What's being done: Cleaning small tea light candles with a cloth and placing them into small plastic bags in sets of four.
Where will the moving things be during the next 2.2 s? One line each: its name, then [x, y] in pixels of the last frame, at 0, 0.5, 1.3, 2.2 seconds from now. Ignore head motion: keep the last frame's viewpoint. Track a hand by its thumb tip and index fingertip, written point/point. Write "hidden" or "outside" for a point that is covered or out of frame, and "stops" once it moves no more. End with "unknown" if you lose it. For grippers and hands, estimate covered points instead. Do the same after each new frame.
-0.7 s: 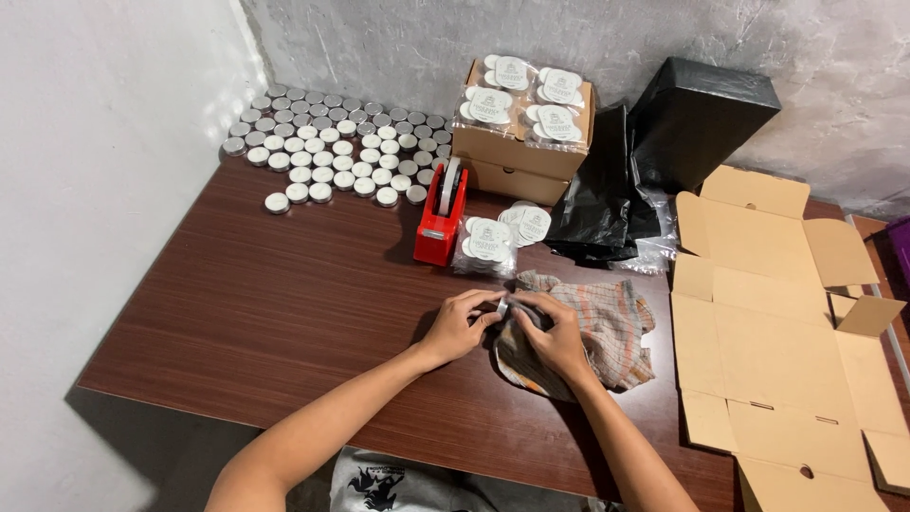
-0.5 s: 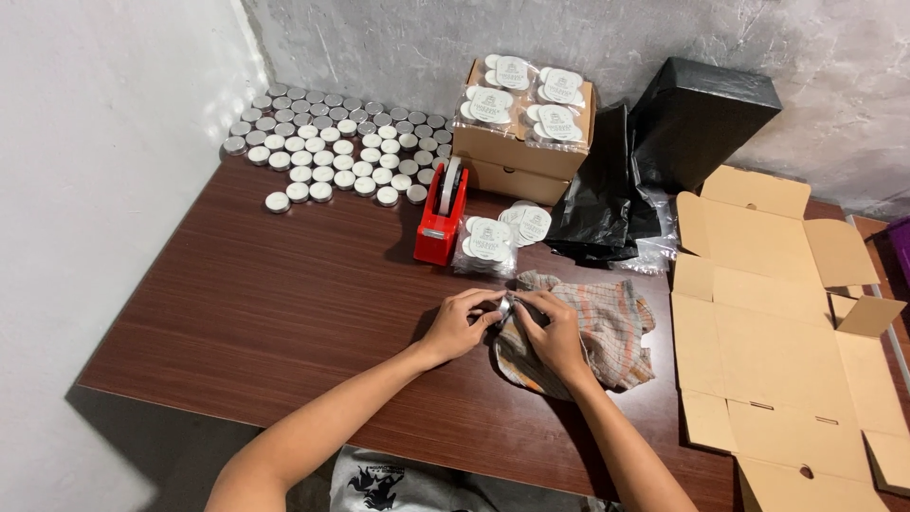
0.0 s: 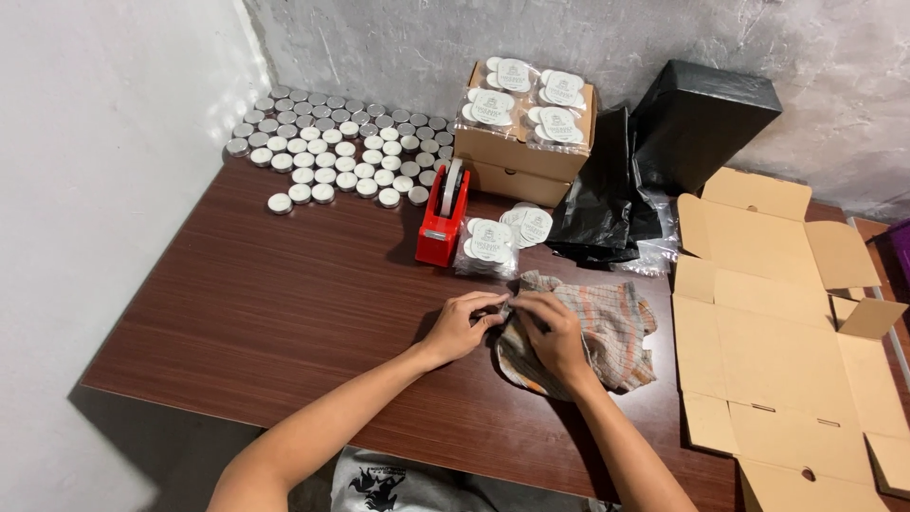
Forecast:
right hand: [519, 307]/[508, 300] [515, 307]/[511, 292] [513, 306]/[513, 301] [506, 326]/[507, 318]

